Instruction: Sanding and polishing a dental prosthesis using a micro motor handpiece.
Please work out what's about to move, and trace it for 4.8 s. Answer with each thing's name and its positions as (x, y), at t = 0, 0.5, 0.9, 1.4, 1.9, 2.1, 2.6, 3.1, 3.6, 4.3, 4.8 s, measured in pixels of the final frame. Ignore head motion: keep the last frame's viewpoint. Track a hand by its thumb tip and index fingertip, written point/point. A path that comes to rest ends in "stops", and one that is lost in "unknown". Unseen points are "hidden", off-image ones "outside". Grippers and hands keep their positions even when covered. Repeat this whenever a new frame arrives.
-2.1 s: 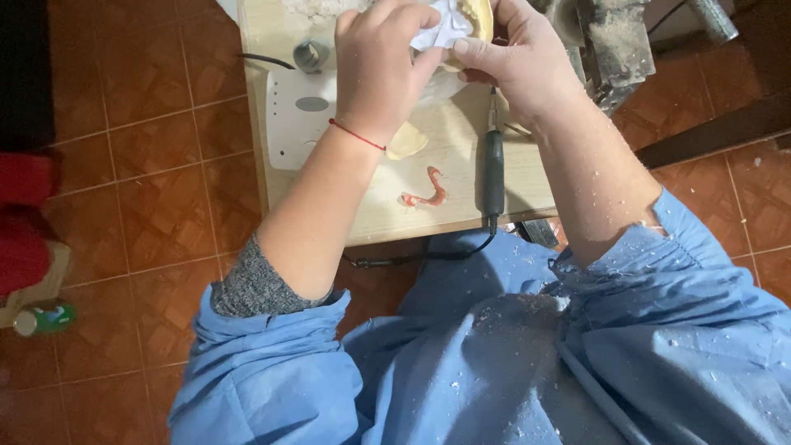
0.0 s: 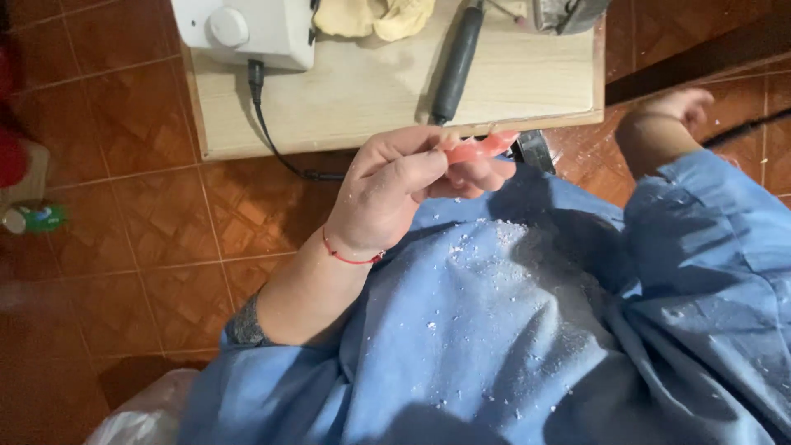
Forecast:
pink partial denture: (477, 148) (471, 180) (534, 331) outside outside outside outside outside outside outside outside
gray rotary handpiece with cream polishing tip: hidden (667, 154) (754, 166) outside (649, 314) (633, 350) (610, 322) (608, 327) (606, 326) (598, 325) (654, 319)
left hand: (436, 152)/(477, 162) (412, 163)/(465, 199) (513, 330)/(506, 332) (594, 430)/(600, 352) (563, 416)/outside (577, 425)/outside (577, 418)/(610, 441) (573, 427)/(604, 440) (566, 434)/(608, 443) (568, 420)/(607, 439) (565, 412)/(632, 419)
right hand: (578, 15)/(591, 8) (625, 134)/(648, 126) (737, 191)/(744, 174) (771, 414)/outside (587, 351)/(631, 286) (562, 394)/(587, 286) (551, 305)/(582, 282) (548, 313)/(576, 288) (547, 311)/(576, 284) (532, 311)/(556, 284) (590, 354)/(622, 281)

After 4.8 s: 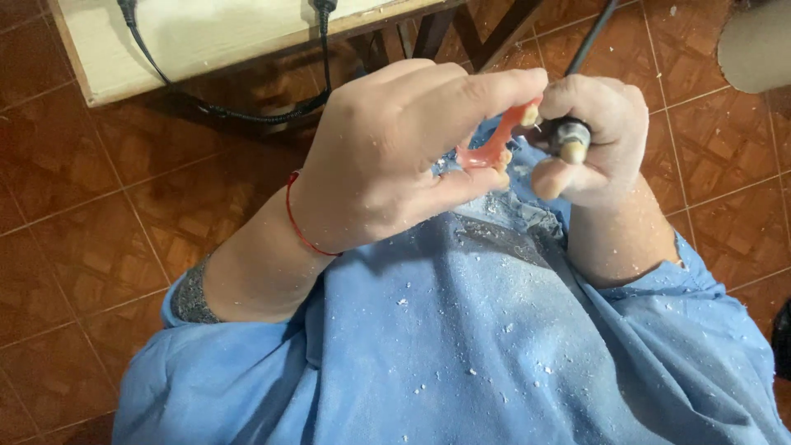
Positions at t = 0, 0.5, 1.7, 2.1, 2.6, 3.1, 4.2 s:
pink partial denture: (497, 140) (530, 164) (511, 146) (503, 141) stops
gray rotary handpiece with cream polishing tip: (571, 137) (601, 143) (558, 135) (548, 137) (542, 133) stops
left hand: (497, 171)/(528, 94) (509, 217)/(563, 72) (508, 194)/(533, 83) (508, 181)/(530, 83) (513, 192)/(526, 81) (507, 178)/(533, 75) (504, 178)/(526, 78)
right hand: (529, 187)/(540, 122) (546, 166)/(544, 136) (526, 189)/(536, 127) (512, 184)/(544, 129) (512, 177)/(558, 127) (513, 174)/(551, 123) (509, 171)/(568, 121)

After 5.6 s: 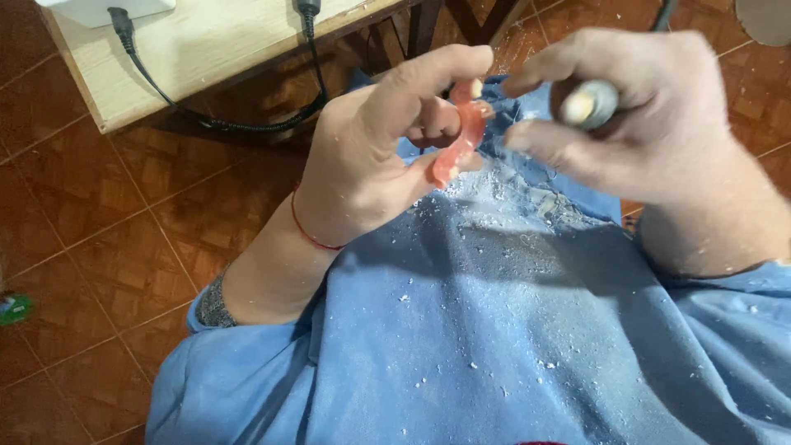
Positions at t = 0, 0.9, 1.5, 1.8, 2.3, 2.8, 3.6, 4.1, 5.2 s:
pink partial denture: (463, 136) (464, 136) (452, 102) (428, 93) (401, 90) (413, 143) (411, 144) (421, 144) (432, 120)
gray rotary handpiece with cream polishing tip: (592, 104) (579, 128) (560, 114) (541, 95) (507, 108) (501, 135) (501, 135) (507, 139) (517, 125)
left hand: (472, 152)/(469, 57) (479, 162)/(449, 65) (461, 153)/(434, 29) (429, 147)/(434, 54) (411, 125)/(428, 63) (448, 181)/(439, 134) (455, 183)/(435, 131) (458, 186)/(440, 132) (430, 166)/(445, 110)
right hand: (515, 137)/(535, 91) (497, 145)/(498, 112) (474, 163)/(506, 105) (502, 137)/(512, 81) (458, 145)/(493, 108) (454, 196)/(481, 125) (455, 186)/(484, 130) (464, 192)/(496, 134) (475, 196)/(499, 122)

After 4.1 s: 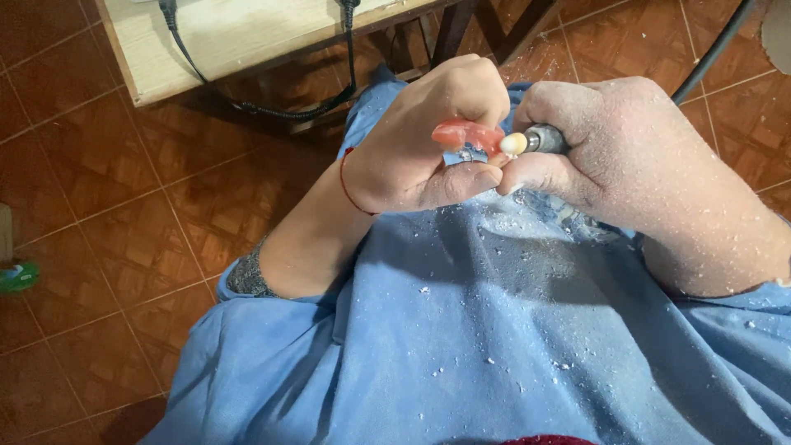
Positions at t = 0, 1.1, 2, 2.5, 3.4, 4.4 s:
pink partial denture: (470, 135) (486, 109) (479, 133) (461, 125) (413, 96) (354, 115)
gray rotary handpiece with cream polishing tip: (544, 140) (555, 127) (569, 110) (611, 85) (593, 88) (514, 76)
left hand: (502, 178)/(490, 124) (481, 156)/(499, 102) (492, 107)/(513, 75) (471, 111)/(483, 94) (415, 68)/(441, 70) (333, 97)/(350, 81)
right hand: (498, 188)/(530, 135) (508, 193)/(535, 124) (525, 133)/(552, 112) (559, 89)/(598, 84) (543, 95)/(566, 76) (494, 97)/(521, 72)

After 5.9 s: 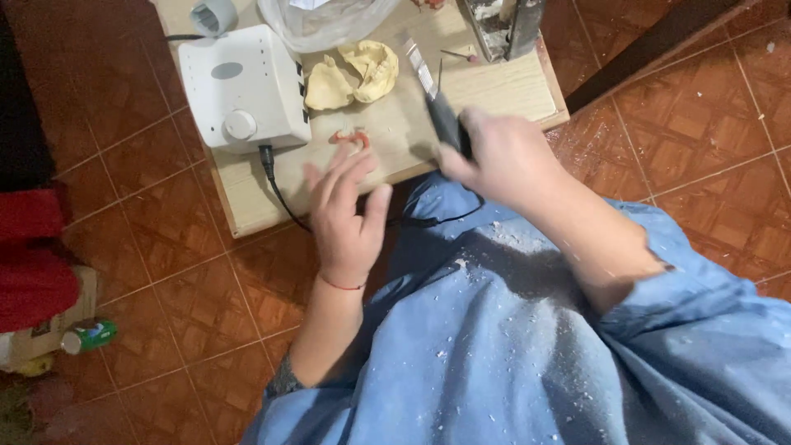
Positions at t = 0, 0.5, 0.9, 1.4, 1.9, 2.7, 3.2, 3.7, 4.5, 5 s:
pink partial denture: (353, 140) (353, 140) (353, 140) (353, 140) (353, 140) (353, 140) (353, 140) (353, 140) (353, 140) (301, 155)
black micromotor handpiece with coiled cord: (442, 114) (413, 295) (444, 317) (500, 239) (556, 222) (490, 265) (495, 261) (514, 248) (580, 265) (555, 284)
pink grinding bur: (462, 56) (462, 56) (462, 56) (462, 56) (427, 92) (432, 207) hidden hidden hidden hidden
thin metal bur: (405, 37) (364, 247) (403, 255) hidden hidden (375, 104) (375, 104) (375, 104) (375, 104) hidden
left hand: (381, 186)/(372, 164) (473, 263)/(482, 265) (421, 278)/(448, 270) (372, 75)/(362, 78) (431, 88)/(425, 89) (459, 186)/(437, 186) (473, 182)/(455, 184) (505, 170)/(486, 142) unknown
right hand: (440, 154)/(471, 137) (445, 287)/(417, 246) (468, 298)/(466, 275) (499, 262)/(512, 249) (532, 225)/(535, 228) (483, 254)/(481, 217) (487, 240)/(515, 201) (545, 181)/(502, 223) (646, 187)/(624, 213) (600, 210)/(601, 216)

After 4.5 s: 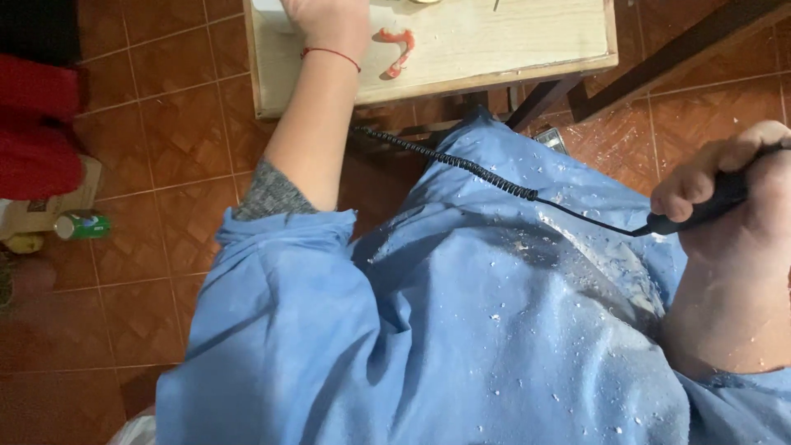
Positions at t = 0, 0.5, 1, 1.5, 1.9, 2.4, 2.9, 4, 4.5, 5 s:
pink partial denture: (400, 49) (408, 28) (650, 149) (652, 186) (676, 184) (680, 199) (697, 217) (692, 222) (676, 218) (675, 214)
black micromotor handpiece with coiled cord: (717, 198) (705, 198) (705, 171) (696, 191) (749, 170) (668, 192) (663, 207) (659, 217) (656, 214) (651, 208)
pink grinding bur: hidden hidden outside outside outside (765, 186) (735, 212) (724, 218) (712, 214) (694, 209)
right hand: (777, 153)/(732, 182) (720, 165)/(715, 174) (637, 182)/(642, 146) (626, 203)/(644, 175) (671, 173)/(725, 98) (635, 209)/(639, 192) (633, 209)/(645, 200) (620, 211)/(650, 210) (616, 224)/(646, 200) (603, 239)/(650, 197)

